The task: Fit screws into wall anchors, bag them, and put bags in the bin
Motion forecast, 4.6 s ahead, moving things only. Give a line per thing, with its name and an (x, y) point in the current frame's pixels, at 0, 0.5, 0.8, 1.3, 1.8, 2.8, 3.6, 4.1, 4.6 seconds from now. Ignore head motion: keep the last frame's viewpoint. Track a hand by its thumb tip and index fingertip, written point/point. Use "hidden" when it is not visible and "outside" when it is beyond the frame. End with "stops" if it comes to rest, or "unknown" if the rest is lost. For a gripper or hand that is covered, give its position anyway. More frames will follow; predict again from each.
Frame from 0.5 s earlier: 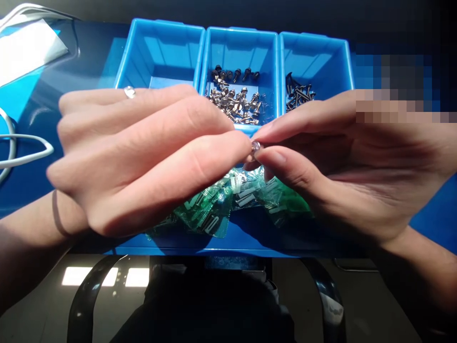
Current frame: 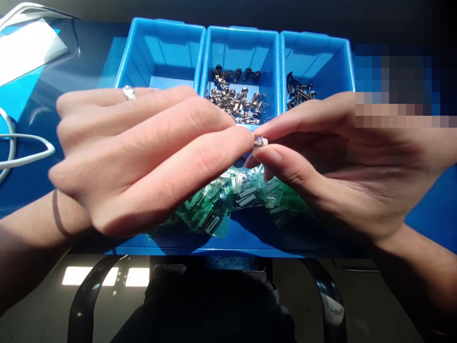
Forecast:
short silver screw: (259, 142) (248, 120) hidden hidden hidden hidden hidden hidden hidden
left hand: (217, 176)/(238, 128) (218, 152)/(235, 110) (207, 124)/(223, 96) (210, 135)/(220, 110) (215, 162)/(252, 125) (214, 200)/(254, 138) (212, 201)/(228, 116) (233, 185)/(242, 112) (228, 159)/(238, 134)
right hand: (262, 153)/(266, 143) (242, 183)/(250, 134) (254, 164)/(247, 156) (251, 163)/(235, 156) (260, 150)/(247, 156) (271, 154)/(254, 154) (228, 209)/(221, 140) (265, 148)/(270, 141) (263, 149)/(261, 152)

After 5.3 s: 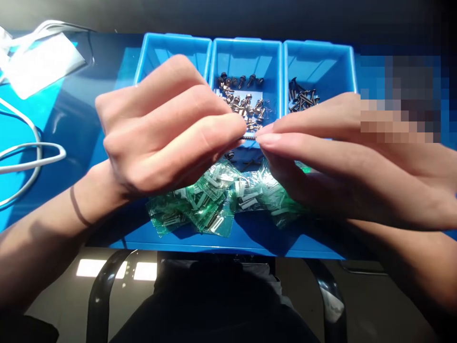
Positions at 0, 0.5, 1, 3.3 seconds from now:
black screw: (249, 136) (297, 87) (353, 30) hidden
left hand: (217, 157)/(241, 123) (224, 161)/(244, 132) (199, 107)/(210, 78) (214, 173)/(251, 142)

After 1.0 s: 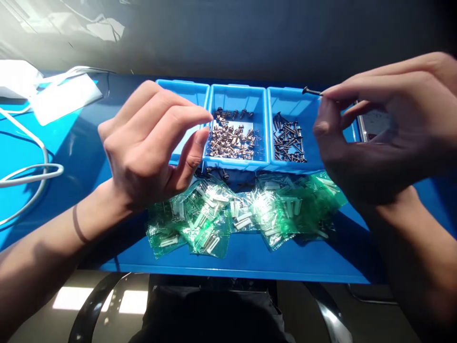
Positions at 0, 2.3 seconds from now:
left hand: (199, 141)/(208, 120) (210, 195)/(240, 171)
right hand: (323, 122)/(312, 95) (251, 192)/(245, 187)

